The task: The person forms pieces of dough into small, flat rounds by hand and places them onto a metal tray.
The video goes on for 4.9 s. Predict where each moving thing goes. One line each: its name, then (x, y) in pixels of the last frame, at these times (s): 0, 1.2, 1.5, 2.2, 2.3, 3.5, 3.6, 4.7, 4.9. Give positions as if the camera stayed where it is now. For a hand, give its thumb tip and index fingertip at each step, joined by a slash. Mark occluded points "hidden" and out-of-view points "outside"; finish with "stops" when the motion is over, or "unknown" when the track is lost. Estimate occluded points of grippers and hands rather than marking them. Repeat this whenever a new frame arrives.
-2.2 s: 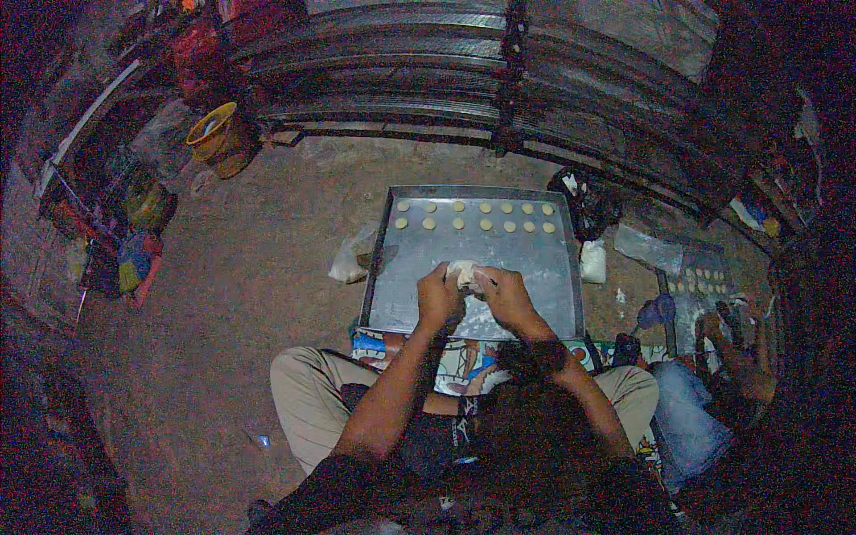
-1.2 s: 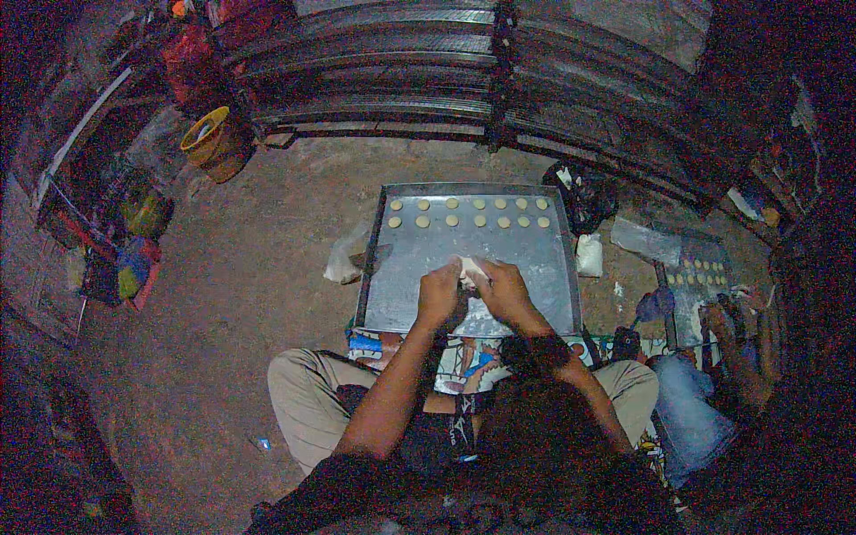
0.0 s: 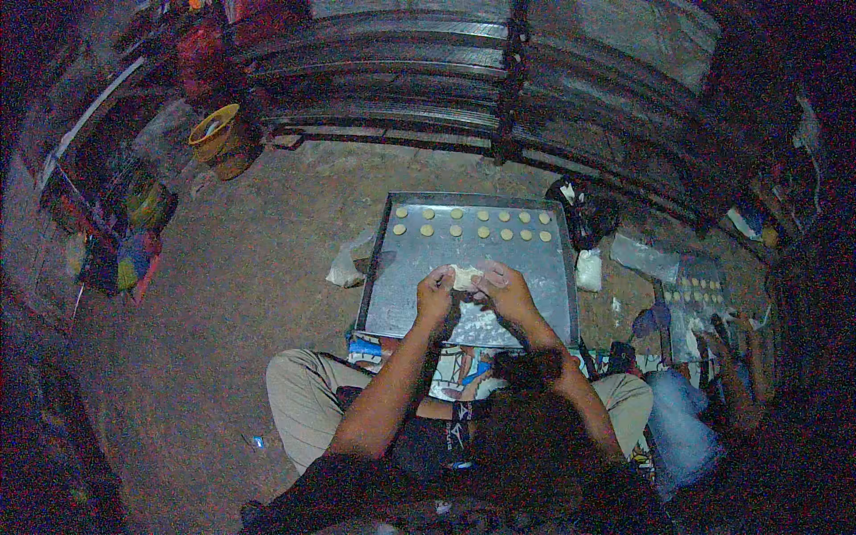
pale lump of dough: (465, 278) hidden hidden (468, 287) (471, 286) (478, 292) (464, 286) (477, 272) (475, 281)
left hand: (451, 269)/(453, 270) (499, 312)/(489, 282) (499, 299)/(488, 288) (476, 290)/(470, 284) (479, 290)/(474, 283) (485, 293)/(490, 295) (472, 284)/(471, 289) (468, 284)/(470, 267) (478, 292)/(475, 264)
right hand: (477, 278)/(478, 264) (498, 273)/(490, 291) (499, 262)/(497, 279) (495, 266)/(477, 276) (488, 271)/(476, 281) (481, 278)/(484, 268) (471, 282)/(472, 271) (478, 282)/(485, 274) (481, 277)/(487, 281)

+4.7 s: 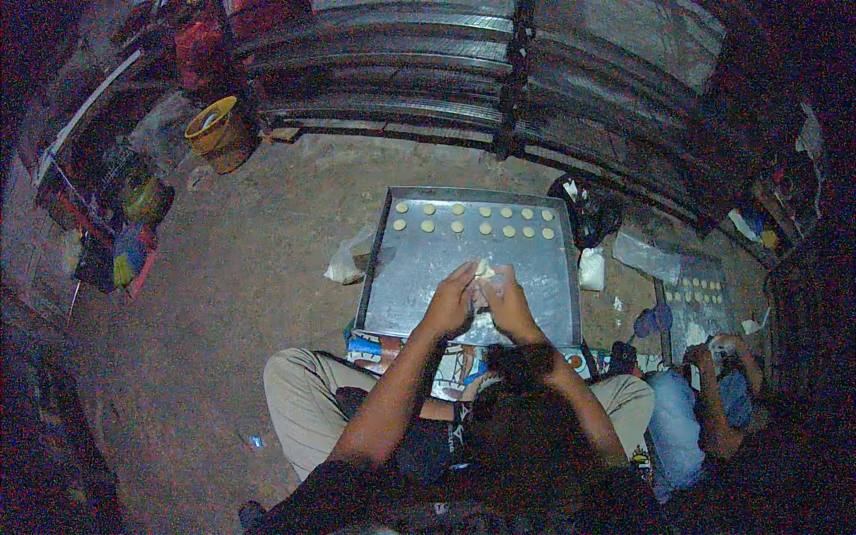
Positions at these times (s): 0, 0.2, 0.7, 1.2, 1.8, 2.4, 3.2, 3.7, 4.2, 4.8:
pale lump of dough: (483, 272) (481, 281) (469, 285) (482, 272) (471, 279) (470, 276) (479, 275) (485, 282) (471, 287) (476, 284)
left hand: (474, 284)/(476, 267) (484, 292)/(481, 263) (462, 277)/(463, 276) (480, 278)/(480, 267) (470, 275)/(466, 265) (459, 270)/(469, 273) (481, 281)/(478, 263) (484, 285)/(486, 263) (465, 275)/(476, 271) (470, 272)/(487, 266)
right hand: (484, 282)/(491, 273) (487, 276)/(493, 281) (473, 282)/(467, 292) (487, 273)/(479, 276) (472, 288)/(473, 267) (465, 288)/(476, 262) (478, 291)/(478, 271) (477, 281)/(475, 286) (481, 273)/(464, 274) (481, 273)/(472, 285)

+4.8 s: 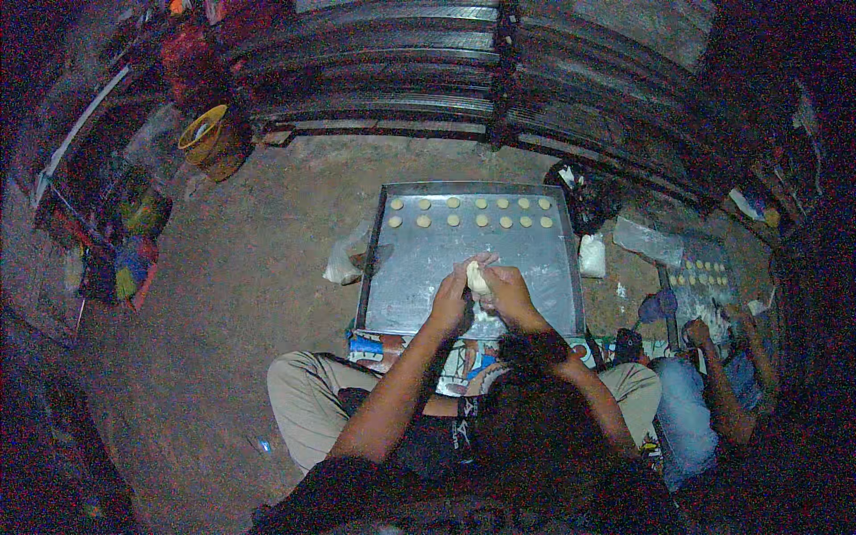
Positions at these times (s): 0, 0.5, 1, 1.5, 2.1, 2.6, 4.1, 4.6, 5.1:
pale lump of dough: (476, 278) (463, 272) (474, 273) (484, 274) (454, 300) hidden hidden hidden (487, 286)
left hand: (469, 265)/(486, 259) (452, 259)/(466, 256) (509, 301)/(508, 266) (454, 268)/(476, 279) (430, 258)/(449, 280) (515, 307)/(517, 288) (509, 298)/(500, 274) (449, 256)/(461, 282) (478, 280)/(482, 266)
right hand: (481, 267)/(472, 280) (484, 258)/(461, 267) (518, 253)/(498, 272) (490, 261)/(485, 268) (484, 270)/(476, 274) (530, 252)/(499, 254) (520, 259)/(478, 267) (511, 257)/(500, 265) (489, 264)/(475, 273)

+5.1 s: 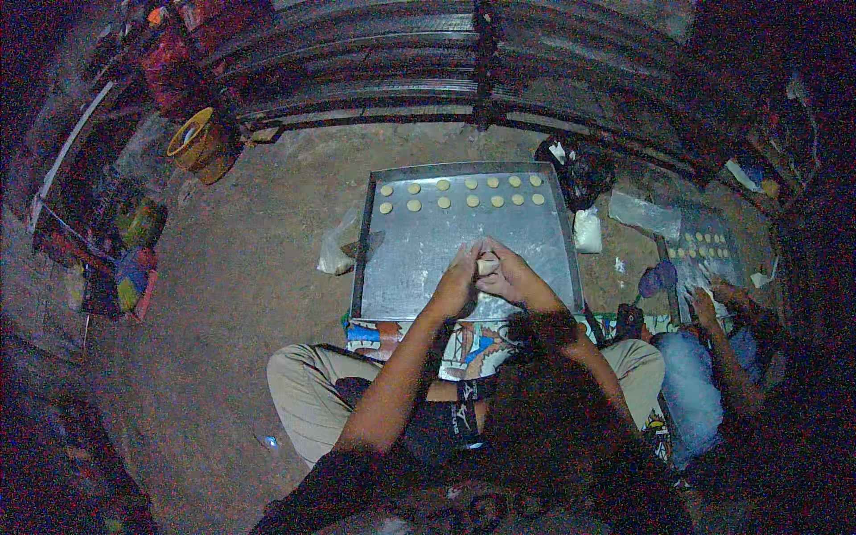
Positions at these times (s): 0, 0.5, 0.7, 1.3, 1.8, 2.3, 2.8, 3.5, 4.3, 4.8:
pale lump of dough: (486, 267) (509, 259) (473, 266) (467, 272) (497, 269) (524, 251) (516, 253) (503, 255) (480, 269) (518, 259)
left hand: (475, 262)/(480, 247) (493, 260)/(489, 239) (453, 243)/(482, 253) (467, 254)/(475, 266) (507, 286)/(481, 243) (456, 311)/(448, 296) (438, 292)/(435, 291) (447, 272)/(443, 270) (445, 283)/(438, 282) (451, 279)/(440, 284)
right hand: (486, 245)/(473, 254) (511, 220)/(501, 244) (475, 248)/(481, 228) (480, 245)/(470, 263) (498, 238)/(485, 251) (526, 226)/(520, 238) (517, 262)/(519, 257) (501, 256)/(505, 249) (477, 288)/(479, 285) (514, 259)/(519, 255)

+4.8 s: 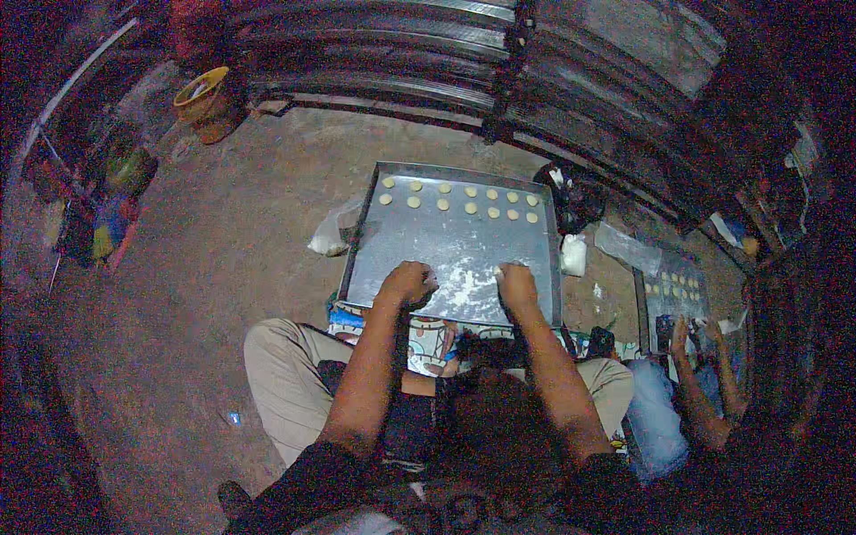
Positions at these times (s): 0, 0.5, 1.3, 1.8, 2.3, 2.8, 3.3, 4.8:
pale lump of dough: (500, 273) (496, 274) (489, 275) (465, 285) (478, 252) (466, 281) (507, 251) (475, 257)
left hand: (435, 283)/(424, 287) (433, 289)/(424, 287) (424, 276)/(422, 273) (427, 276)/(424, 272) (420, 271)/(419, 266) (447, 280)/(445, 276) (463, 269)/(461, 268) (483, 275)/(473, 239)
right hand: (497, 272)/(501, 270) (454, 291)/(453, 287) (486, 277)/(489, 268) (470, 293)/(472, 292) (477, 260)/(476, 254) (469, 287)/(469, 281) (510, 250)/(509, 240) (479, 246)/(469, 260)

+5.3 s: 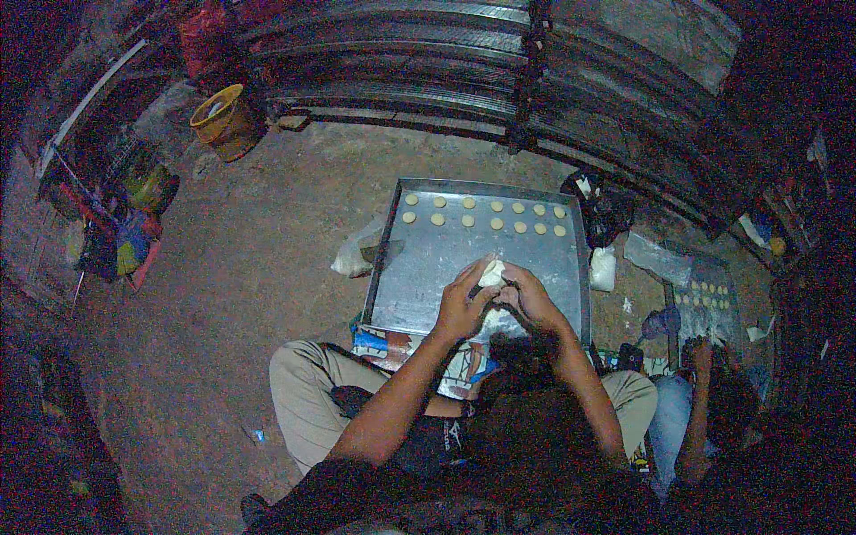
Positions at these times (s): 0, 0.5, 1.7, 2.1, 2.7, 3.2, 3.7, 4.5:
left hand: (492, 289)/(489, 258) (472, 270)/(475, 264) (474, 276)/(476, 266) (475, 274)/(484, 261) (476, 274)/(481, 272) (473, 271)/(485, 270) (476, 274)/(478, 270) (497, 287)/(484, 260)
right hand: (502, 274)/(489, 273) (477, 288)/(471, 278) (487, 271)/(477, 281) (496, 268)/(487, 266) (488, 268)/(484, 266) (488, 270)/(482, 267) (488, 280)/(485, 264) (493, 276)/(500, 265)

